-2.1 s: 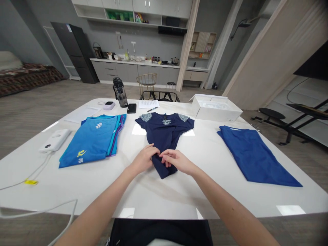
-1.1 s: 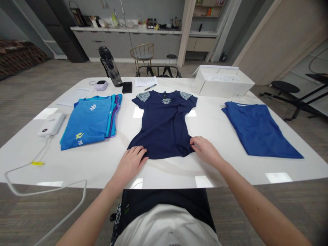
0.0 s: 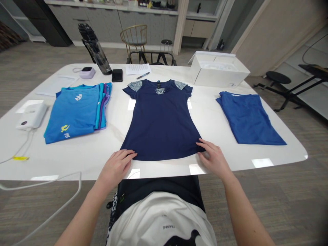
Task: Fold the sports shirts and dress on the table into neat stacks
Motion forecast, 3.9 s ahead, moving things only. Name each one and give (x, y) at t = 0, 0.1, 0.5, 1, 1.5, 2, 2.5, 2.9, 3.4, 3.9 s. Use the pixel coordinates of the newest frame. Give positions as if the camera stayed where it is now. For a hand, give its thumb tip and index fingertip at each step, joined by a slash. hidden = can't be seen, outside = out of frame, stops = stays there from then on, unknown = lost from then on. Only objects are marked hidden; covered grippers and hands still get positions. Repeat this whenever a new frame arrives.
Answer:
navy short-sleeved sports shirt: (160, 120) (161, 121) (161, 121) (161, 121) (162, 123) (163, 124) (164, 126) stops
left hand: (130, 160)/(137, 155) (132, 158)/(137, 154) (135, 158)/(137, 155) (131, 156)/(136, 152) (129, 160)/(137, 157) (142, 157)/(145, 146) (149, 162)/(151, 147) (162, 120)/(160, 112) (141, 102)/(136, 98) (155, 101)/(150, 96)
right hand: (201, 152)/(196, 144) (199, 151)/(195, 145) (195, 155)/(193, 146) (204, 147)/(203, 139) (207, 148)/(206, 147) (203, 150)/(204, 144) (204, 154)/(208, 158) (182, 125)/(181, 119) (189, 111)/(189, 108) (185, 95)/(187, 93)

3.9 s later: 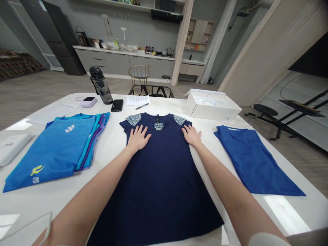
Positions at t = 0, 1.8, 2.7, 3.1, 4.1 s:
navy short-sleeved sports shirt: (159, 165) (153, 164) (152, 162) (152, 163) (151, 167)
left hand: (151, 134)/(147, 127) (156, 137)/(156, 134) (152, 131)/(152, 124) (157, 138)/(153, 131) (162, 151)/(165, 151)
right hand: (182, 128)/(184, 126) (156, 116)/(155, 115) (161, 114)/(161, 115) (159, 127)/(159, 122) (189, 193)/(194, 188)

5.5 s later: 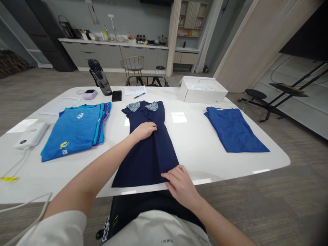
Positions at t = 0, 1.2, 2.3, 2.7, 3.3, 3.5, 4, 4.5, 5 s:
navy short-sleeved sports shirt: (149, 141) (152, 143) (154, 139) (151, 139) (152, 137) (151, 136) (149, 135) (156, 137) (154, 136)
left hand: (153, 130)/(157, 131) (155, 130)/(152, 122) (155, 129)/(153, 122) (135, 117)/(133, 116) (130, 114)/(129, 117) (130, 114)/(129, 117) (131, 110)/(131, 110) (150, 118)/(151, 113) (143, 117)/(144, 117)
right hand: (167, 181)/(160, 177) (163, 105)/(164, 103) (146, 100)/(146, 98) (143, 103)/(144, 103) (138, 100)/(138, 101) (132, 104)/(129, 104) (136, 98)/(134, 98) (158, 101)/(159, 105) (155, 103)/(156, 105)

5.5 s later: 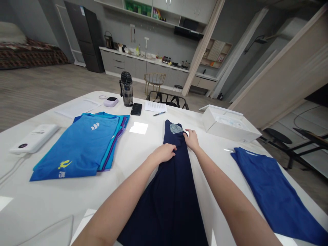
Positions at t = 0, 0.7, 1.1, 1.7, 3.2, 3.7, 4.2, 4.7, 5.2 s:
navy short-sleeved sports shirt: (172, 172) (173, 179) (172, 179) (175, 183) (181, 186) (182, 187) (182, 186) (182, 197) (184, 175)
left hand: (175, 154)/(176, 152) (170, 161)/(172, 155) (162, 172)/(166, 161) (144, 209)/(141, 202) (152, 218)/(167, 225) outside outside outside (172, 183)/(167, 183)
right hand: (184, 133)/(184, 130) (178, 164)/(176, 155) (178, 164)/(177, 155) (161, 181)/(156, 177) (187, 204)/(182, 198) (205, 239)/(196, 234) (211, 241)/(204, 242) outside (206, 196)/(204, 196)

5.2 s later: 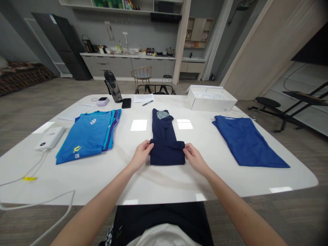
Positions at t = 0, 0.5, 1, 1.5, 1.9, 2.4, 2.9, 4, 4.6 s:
navy short-sleeved sports shirt: (166, 139) (165, 136) (164, 129) (164, 121) (164, 126) (164, 125) (163, 124) (163, 128) (164, 132)
left hand: (156, 144)/(154, 147) (160, 136)/(160, 133) (157, 113)/(158, 112) (157, 101)/(154, 100) (161, 119)/(160, 115) (155, 120)/(151, 116) (156, 137)/(152, 130) (159, 138)/(155, 132) (155, 141)/(154, 141)
right hand: (183, 149)/(184, 150) (175, 139)/(175, 140) (170, 114)/(171, 114) (171, 104)/(173, 103) (170, 117)/(170, 112) (168, 121)/(169, 117) (174, 133)/(176, 130) (172, 139)/(171, 133) (174, 144)/(171, 144)

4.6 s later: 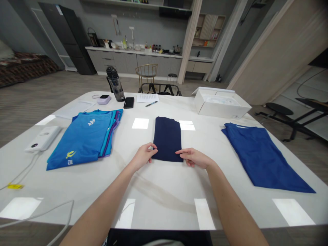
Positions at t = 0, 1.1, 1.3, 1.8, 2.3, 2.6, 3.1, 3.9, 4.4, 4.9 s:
navy short-sleeved sports shirt: (168, 139) (167, 147) (168, 147) (167, 147) (168, 150) (168, 154) (168, 156) (170, 156) (170, 158) (173, 158)
left hand: (158, 150)/(157, 150) (161, 156)/(161, 155) (170, 159)/(172, 150) (175, 136)/(170, 128) (177, 145)/(173, 134) (179, 159)/(175, 145) (176, 181)/(175, 163) (191, 208)/(195, 188) (157, 153)/(152, 142) (166, 150)/(167, 144)
right hand: (180, 155)/(176, 154) (178, 157)/(180, 158) (176, 150)/(177, 150) (178, 147)/(180, 149) (181, 143)/(182, 146) (181, 140)/(180, 142) (156, 140)/(157, 134) (170, 143)/(169, 135) (175, 151)/(183, 154) (180, 153)/(180, 150)

